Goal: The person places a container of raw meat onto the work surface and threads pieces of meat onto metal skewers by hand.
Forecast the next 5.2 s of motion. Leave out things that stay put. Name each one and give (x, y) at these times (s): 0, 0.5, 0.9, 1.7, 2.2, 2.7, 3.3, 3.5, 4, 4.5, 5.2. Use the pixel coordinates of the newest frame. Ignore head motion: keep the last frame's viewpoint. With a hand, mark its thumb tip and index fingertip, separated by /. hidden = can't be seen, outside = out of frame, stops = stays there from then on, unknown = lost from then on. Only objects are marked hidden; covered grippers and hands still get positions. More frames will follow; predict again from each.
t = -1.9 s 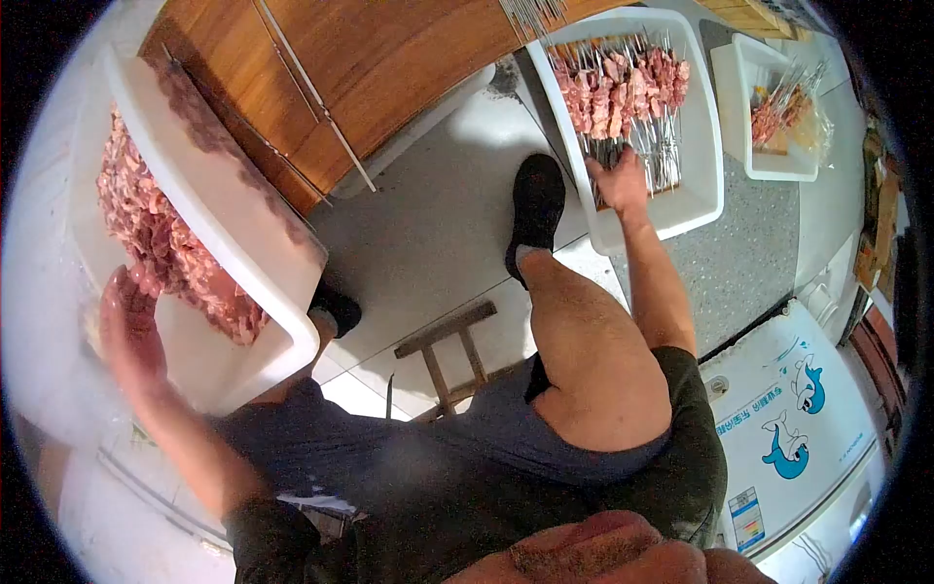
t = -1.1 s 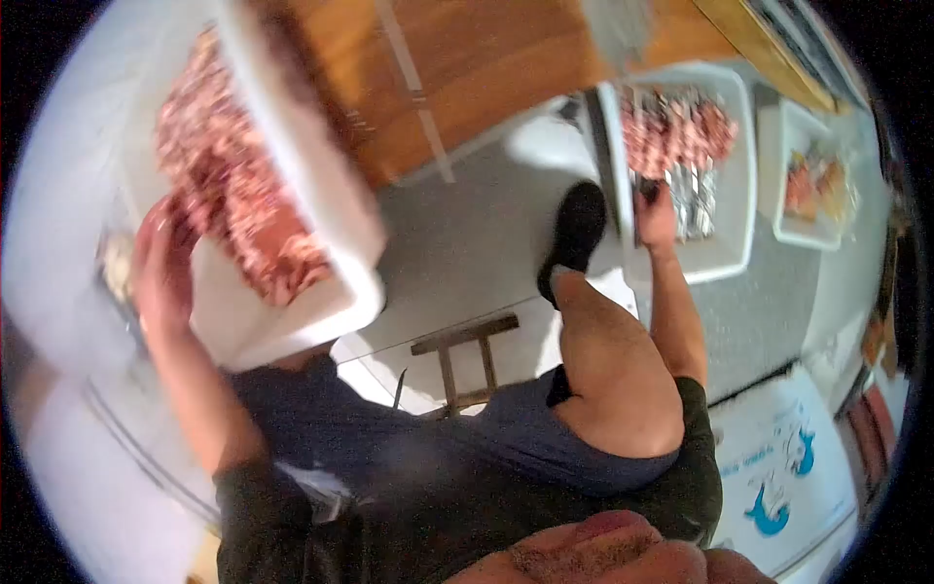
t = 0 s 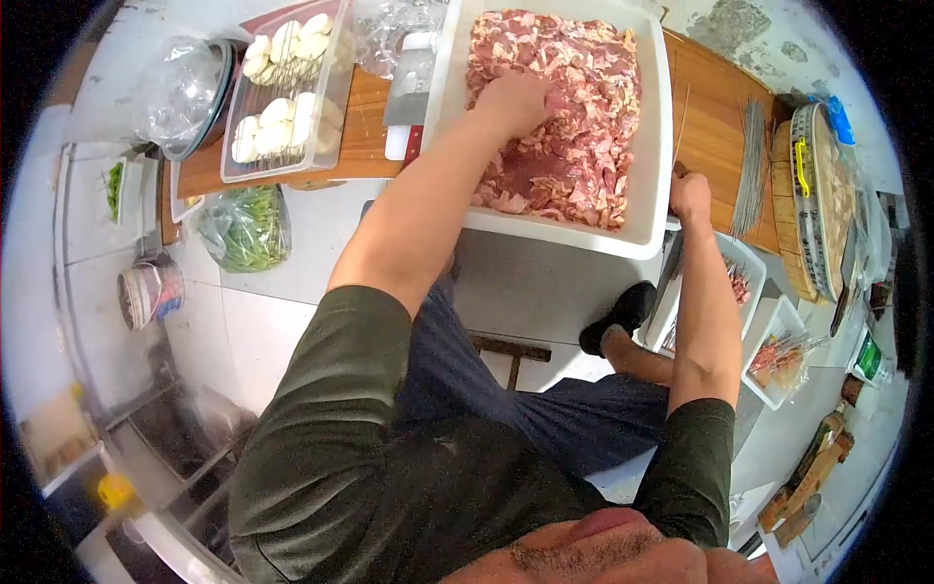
metal skewer: (683, 126) (676, 130) (729, 132) (624, 157) (631, 161) (626, 160) (615, 148) stops
red piece of raw meat: hidden (540, 78) (557, 54) (570, 72) (584, 74) (575, 56) (578, 59) (579, 56) (580, 53) stops
left hand: (549, 104)/(541, 88) (544, 85)/(534, 70) (556, 48)/(567, 46) (576, 66)/(581, 62) (587, 76)/(593, 65) (565, 48)/(572, 41) (558, 41)/(575, 42) (558, 38)/(575, 39) (562, 41)/(570, 41) (563, 41)/(564, 39) (554, 35)/(560, 34)
right hand: (665, 167)/(676, 185) (669, 178)/(677, 184) (719, 204)/(710, 198) (649, 254)/(642, 242) (654, 265)/(649, 250) (650, 267)/(646, 252) (644, 259)/(638, 247) (641, 261)/(637, 248) (639, 262)/(636, 249) (636, 255)/(634, 242) (635, 244)/(629, 235)

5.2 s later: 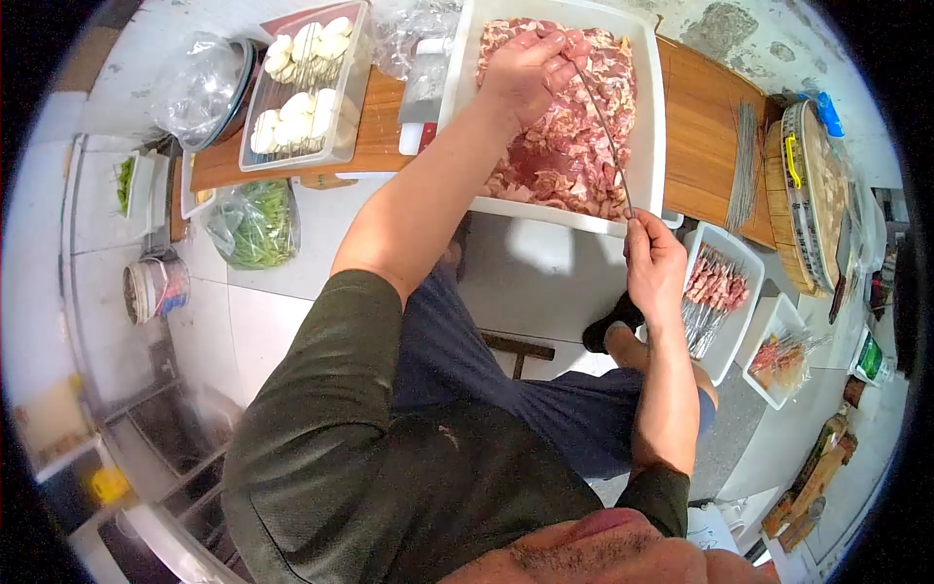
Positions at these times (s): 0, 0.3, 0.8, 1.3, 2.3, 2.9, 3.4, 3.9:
red piece of raw meat: (574, 48) (573, 49) (578, 53) (581, 58) (587, 67) (583, 66) (584, 69) (590, 76)
left hand: (555, 37)/(560, 36) (563, 58)/(566, 51) (565, 45)/(570, 43) (569, 47)/(575, 50) (572, 51)/(579, 54) (554, 37)/(576, 54) (560, 41)/(576, 50) (570, 49)/(579, 53)
right hand: (633, 223)/(627, 217) (629, 220)/(624, 214) (634, 225)/(630, 213) (639, 220)/(636, 209) (638, 217)/(637, 204) (635, 215)/(624, 206) (630, 216)/(624, 206) (618, 200)/(614, 192)

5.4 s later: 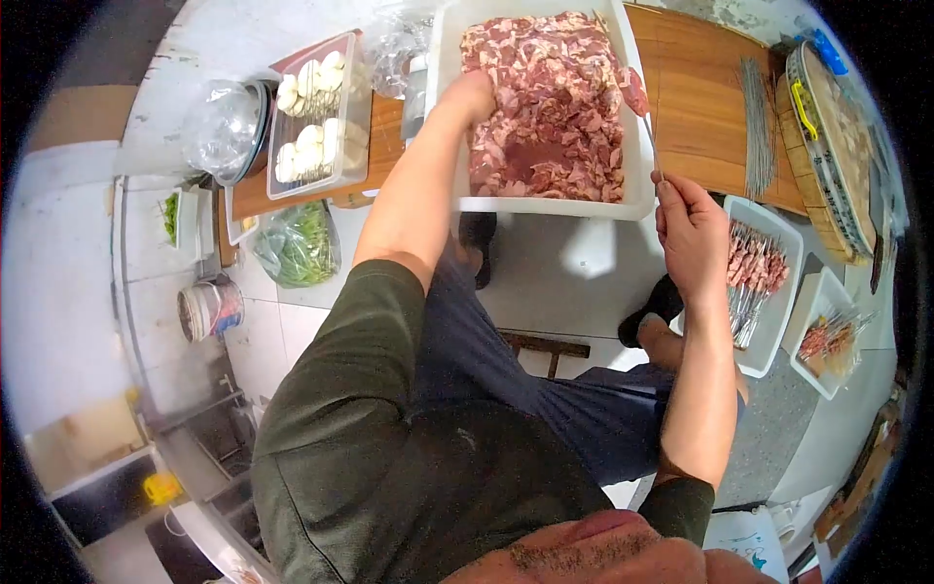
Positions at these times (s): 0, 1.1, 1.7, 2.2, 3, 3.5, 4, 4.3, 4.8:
metal skewer: (639, 105) (578, 118) (588, 102) (582, 104) (579, 101) (575, 106) (595, 101) (601, 100) (581, 108)
red piece of raw meat: (633, 91) (573, 109) (585, 96) (581, 100) (579, 100) (575, 104) (595, 101) (601, 100) (581, 107)
pale pink chunk of raw meat: hidden hidden hidden hidden hidden hidden hidden (519, 76) (525, 46)
left hand: (495, 102)/(488, 89) (504, 43)/(502, 22) (520, 40)/(524, 32) (521, 33)/(525, 33) (514, 31)/(528, 30) (500, 32)/(506, 29) (511, 89)/(510, 85) (522, 89)/(514, 79) (510, 39)/(518, 40)
right hand: (661, 187)/(651, 179) (623, 201)/(621, 196) (628, 192)/(625, 184) (628, 191)/(624, 185) (627, 190)/(625, 181) (624, 194)/(624, 184) (636, 194)/(634, 184) (641, 194)/(638, 185) (629, 197)/(628, 186)

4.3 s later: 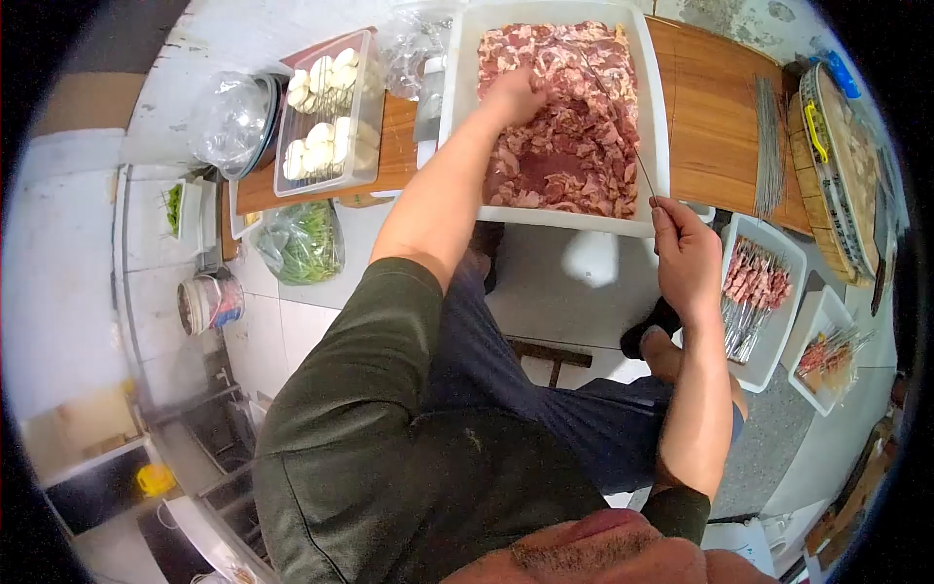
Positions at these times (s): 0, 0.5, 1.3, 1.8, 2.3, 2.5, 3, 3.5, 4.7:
metal skewer: (623, 117) (603, 123) (605, 121) (596, 123) stops
red piece of raw meat: (623, 117) (603, 122) (605, 119) (598, 124) stops
pale pink chunk of raw meat: (537, 85) (547, 55) (557, 57) (554, 55) (552, 55) (554, 55) (558, 55) (562, 55) (539, 40)
left hand: (539, 98)/(531, 87) (532, 47)/(539, 48) (552, 59)/(559, 61) (533, 42)/(546, 44) (529, 38)/(541, 39) (533, 38)/(545, 40) (535, 38)/(548, 39) (539, 38)/(554, 41) (519, 25)/(533, 27)
right hand: (657, 214)/(655, 203) (645, 216)/(644, 204) (644, 210)/(642, 197) (638, 213)/(638, 205) (634, 212)/(630, 208) (633, 209)/(625, 208) (636, 207)/(629, 205) (625, 211)/(619, 208) (634, 205)/(626, 202)

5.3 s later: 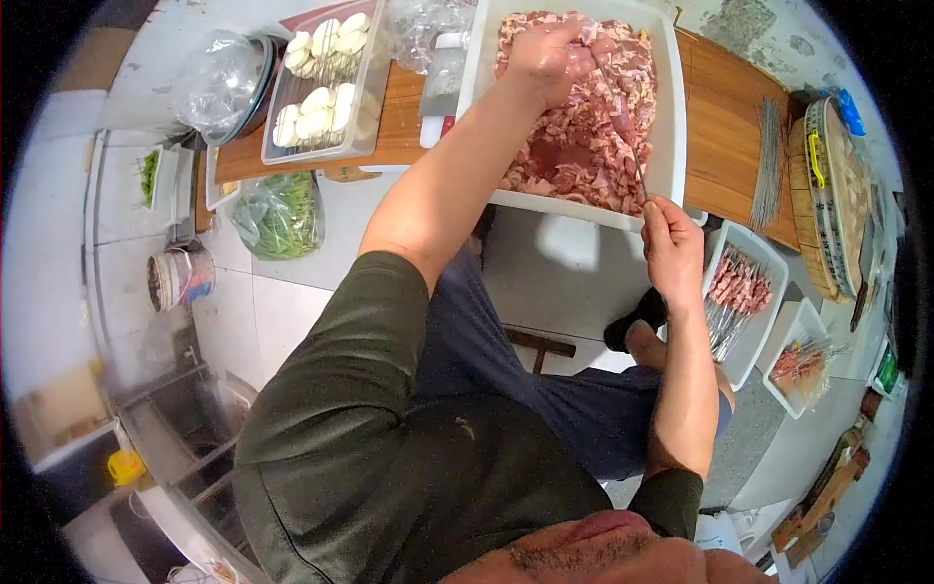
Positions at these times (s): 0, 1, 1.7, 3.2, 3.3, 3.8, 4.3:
metal skewer: (622, 118) (629, 120) (627, 115) (635, 109) (642, 108) (667, 115) (633, 125)
red piece of raw meat: (623, 121) (629, 122) (627, 118) (635, 105) (641, 102) (666, 113) (634, 129)
pale pink chunk of raw meat: (587, 32) (596, 32) (588, 36) (618, 66) (631, 62) (659, 78) (622, 97)
left hand: (571, 20)/(577, 24) (583, 23)/(599, 47) (599, 53)/(592, 23) (607, 43)/(613, 58) (577, 45)/(579, 53) (542, 102)/(538, 96) (555, 45)/(570, 41)
right hand: (646, 209)/(640, 203) (648, 205)/(639, 198) (651, 203)/(640, 199) (651, 179)/(638, 177) (657, 178)/(644, 176) (678, 195)/(668, 189) (660, 207)/(651, 204)

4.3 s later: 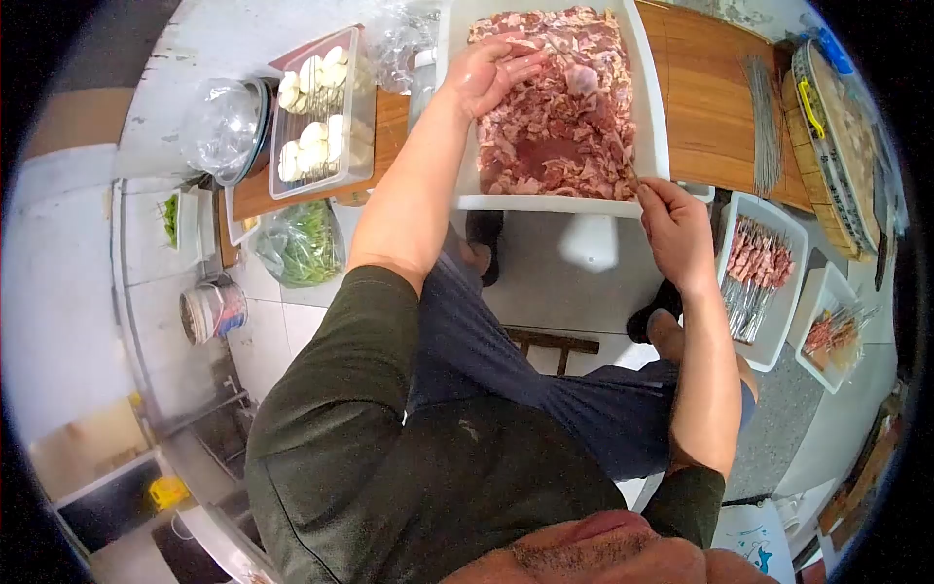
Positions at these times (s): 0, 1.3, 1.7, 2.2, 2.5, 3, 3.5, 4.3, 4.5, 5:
metal skewer: (598, 107) (590, 107) (596, 104) (620, 98) (624, 98) (631, 102) (599, 109) (610, 106) (614, 105) (606, 106)
red piece of raw meat: (600, 111) (593, 113) (600, 109) (622, 102) (625, 102) (633, 105) (604, 116) (614, 114) (619, 113) (611, 114)
pale pink chunk of raw meat: (581, 80) (572, 84) (581, 80) (606, 67) (609, 67) (616, 68) (585, 84) (594, 79) (598, 78) (591, 81)
small fatty piece of raw meat: hidden hidden hidden hidden hidden (542, 67) (536, 45) hidden hidden hidden
left hand: (511, 44)/(526, 36) (517, 36)/(523, 19) (522, 39)/(530, 23) (496, 57)/(499, 55) (541, 96)/(548, 85) (539, 61)/(531, 62) (524, 38)/(531, 35) (524, 102)/(530, 94) (513, 106)/(515, 100) (519, 56)/(528, 61)
right hand: (641, 185)/(633, 184) (636, 197)/(635, 191) (638, 190)/(637, 184) (656, 183)/(649, 182) (658, 186)/(651, 186) (662, 188)/(657, 183) (645, 194)/(643, 189) (652, 195)/(650, 188) (653, 195)/(651, 186) (648, 189)/(645, 185)

